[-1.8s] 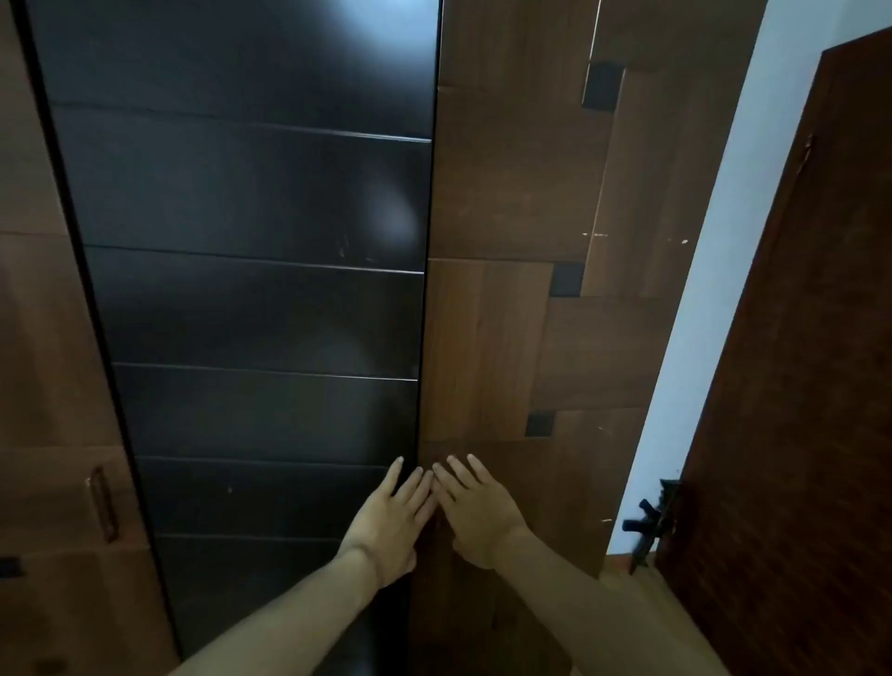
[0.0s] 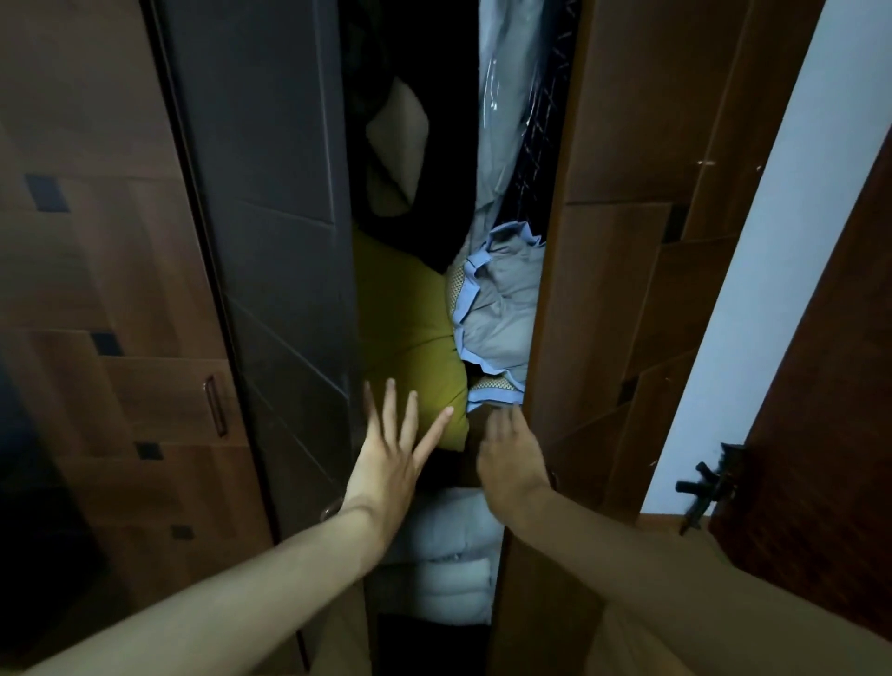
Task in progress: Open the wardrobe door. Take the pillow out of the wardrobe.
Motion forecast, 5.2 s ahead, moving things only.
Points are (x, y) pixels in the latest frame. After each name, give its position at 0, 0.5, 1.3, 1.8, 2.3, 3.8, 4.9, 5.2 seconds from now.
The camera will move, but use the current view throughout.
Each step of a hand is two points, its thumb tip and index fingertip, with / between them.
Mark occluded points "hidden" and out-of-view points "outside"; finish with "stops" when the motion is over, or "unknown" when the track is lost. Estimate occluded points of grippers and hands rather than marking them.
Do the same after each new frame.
black wardrobe door: (282, 314) (185, 273) hidden hidden hidden hidden hidden hidden
brown wooden wardrobe door: (641, 300) (681, 246) (790, 243) (812, 251) (697, 194) stops
beige woven pillow with blue trim: (499, 318) (499, 318) (499, 318) (510, 282) (552, 276) (555, 270) (595, 312) (641, 330)
left hand: (418, 468)/(452, 404) (331, 508)/(345, 442) (496, 424)/(512, 369) (527, 365)/(535, 314) (524, 336)/(547, 278) (479, 302)/(496, 289) (629, 362)/(602, 297) (691, 405)/(663, 357)
right hand: (481, 460)/(476, 418) (533, 504)/(538, 471) (626, 492)/(641, 462) (662, 506)/(683, 470) (546, 318)/(581, 281) (503, 256)/(482, 235) (681, 364)/(652, 333) (618, 331)/(619, 297)

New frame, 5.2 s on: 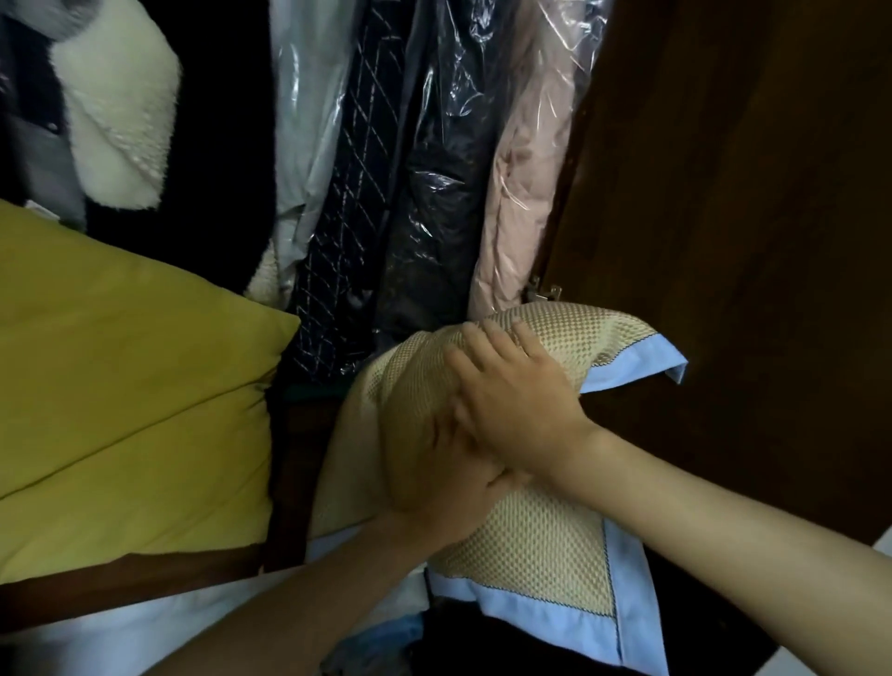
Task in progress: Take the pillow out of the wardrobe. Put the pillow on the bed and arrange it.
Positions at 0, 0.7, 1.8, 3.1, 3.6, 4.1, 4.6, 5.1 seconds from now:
beige woven pillow with blue trim: (495, 467) (505, 452) (475, 443) hidden hidden hidden hidden hidden
left hand: (531, 471)/(500, 409) (412, 459)/(374, 393) (370, 497)/(362, 457) unknown
right hand: (455, 392)/(454, 344) (476, 412)/(480, 362) (506, 484)/(497, 448) unknown

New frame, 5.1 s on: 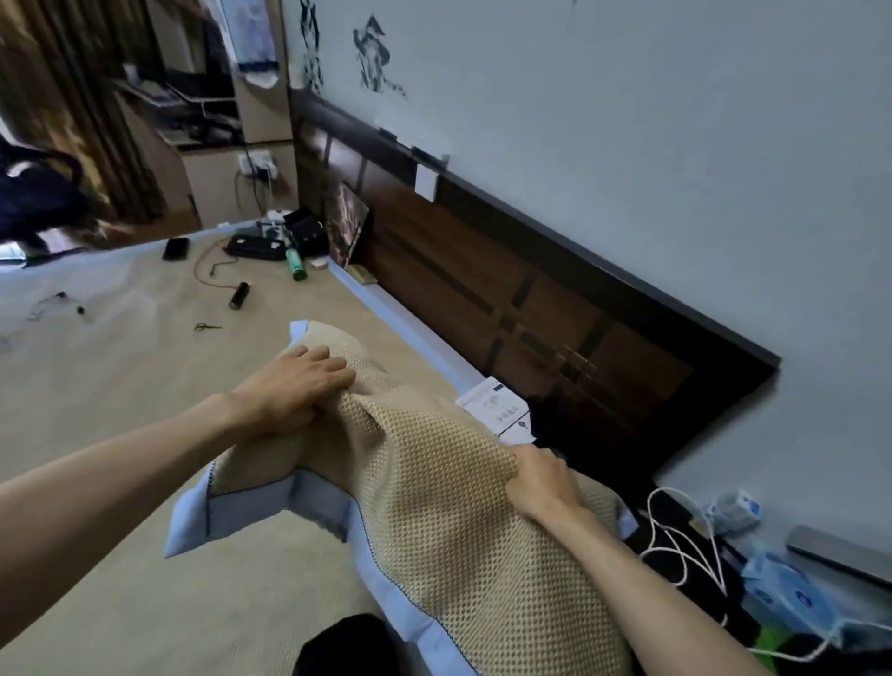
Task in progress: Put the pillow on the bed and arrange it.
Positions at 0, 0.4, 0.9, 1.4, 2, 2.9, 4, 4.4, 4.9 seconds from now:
beige woven pillow with blue trim: (425, 495) (402, 338) (380, 331) (381, 332) (375, 337) (377, 341) (379, 329) (382, 325) (398, 321)
left hand: (312, 407)/(335, 397) (333, 265)/(346, 262) (354, 303)/(359, 292) (401, 306)/(402, 296) (334, 298)/(329, 285) (384, 314)/(381, 298) (361, 302)/(337, 301) (366, 336)/(354, 325) (375, 344)/(352, 319)
right hand: (525, 478)/(501, 469) (455, 324)/(447, 323) (403, 340)/(409, 324) (390, 345)/(401, 330) (410, 352)/(433, 338) (408, 343)/(425, 333) (398, 367)/(425, 362) (401, 375)/(437, 364) (425, 359)/(426, 349)

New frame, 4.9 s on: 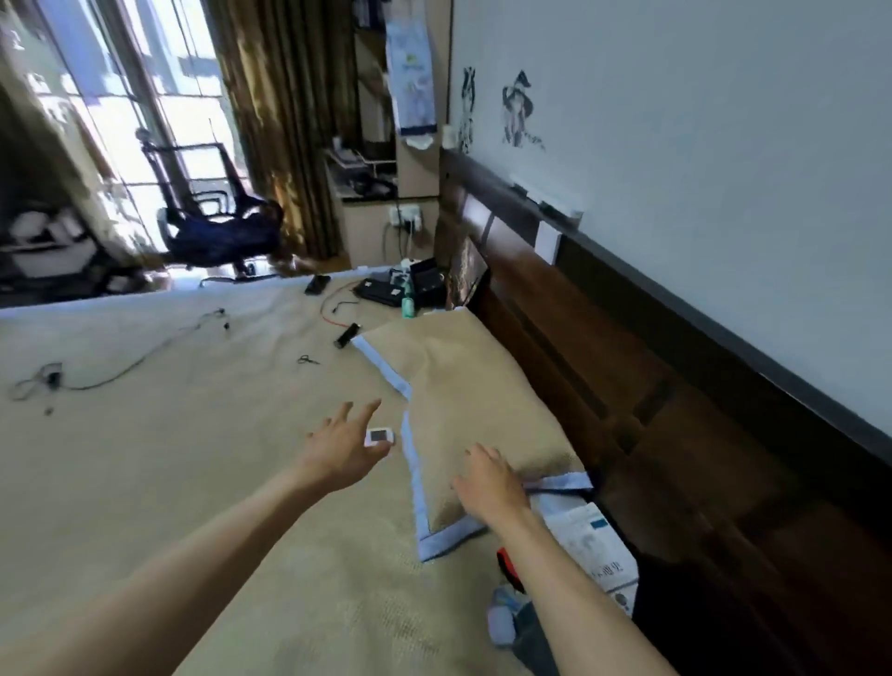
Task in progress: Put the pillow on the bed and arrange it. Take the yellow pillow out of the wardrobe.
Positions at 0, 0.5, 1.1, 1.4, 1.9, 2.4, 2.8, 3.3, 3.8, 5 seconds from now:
left hand: (389, 440)/(376, 397) outside unknown
right hand: (457, 475)/(468, 458) outside unknown

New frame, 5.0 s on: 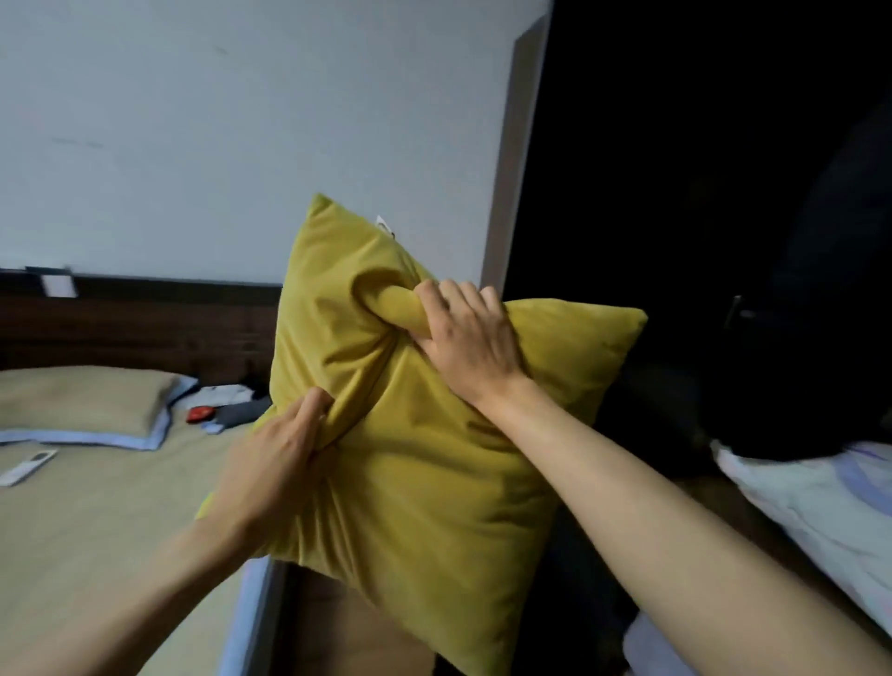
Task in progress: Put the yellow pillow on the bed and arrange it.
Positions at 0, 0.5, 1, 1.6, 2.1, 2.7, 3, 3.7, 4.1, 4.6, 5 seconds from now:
yellow pillow: (418, 432) (196, 468) (62, 492) (77, 434) (169, 376) (173, 340) (174, 311) (102, 316) (99, 345) (93, 335) (99, 336)
left hand: (327, 451)/(324, 420) (102, 502)/(99, 460) outside (13, 435)/outside (145, 370)/(134, 360) (150, 327)/(145, 316) (139, 297)/(134, 289) (51, 315)/(49, 307) (73, 345)/(57, 343) (36, 322)/(42, 326) (75, 327)/(55, 323)
right hand: (410, 327)/(429, 299) (183, 365)/(192, 340) (29, 384)/(38, 360) (44, 350)/(53, 331) (149, 324)/(152, 317) (159, 288)/(161, 283) (160, 259)/(164, 249) (81, 273)/(93, 267) (91, 314)/(88, 304) (76, 281)/(71, 281) (90, 297)/(82, 291)

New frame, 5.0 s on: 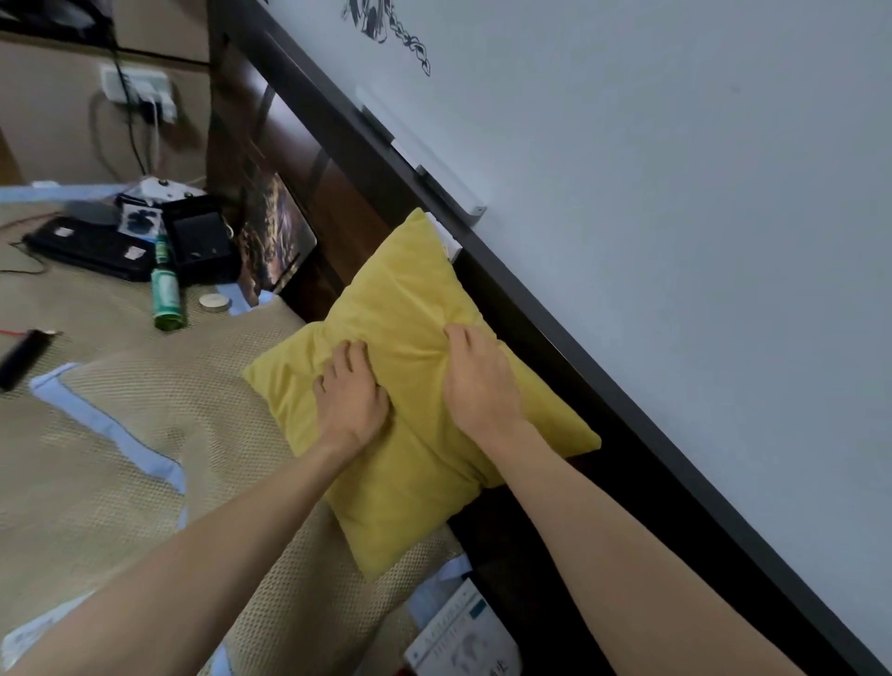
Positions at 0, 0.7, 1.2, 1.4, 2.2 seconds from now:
beige woven pillow with blue trim: (244, 446) (244, 446) (244, 446) (244, 446) (246, 502)
yellow pillow: (411, 397) (416, 393) (421, 387) (416, 384) (435, 384)
left hand: (377, 388)/(360, 348) (352, 455)/(318, 418) (383, 489)/(363, 418) (374, 488)/(335, 428) (232, 475)/(208, 436)
right hand: (451, 363)/(450, 330) (451, 388)/(487, 345) (415, 466)/(407, 409) (419, 458)/(409, 403) (289, 636)/(291, 565)

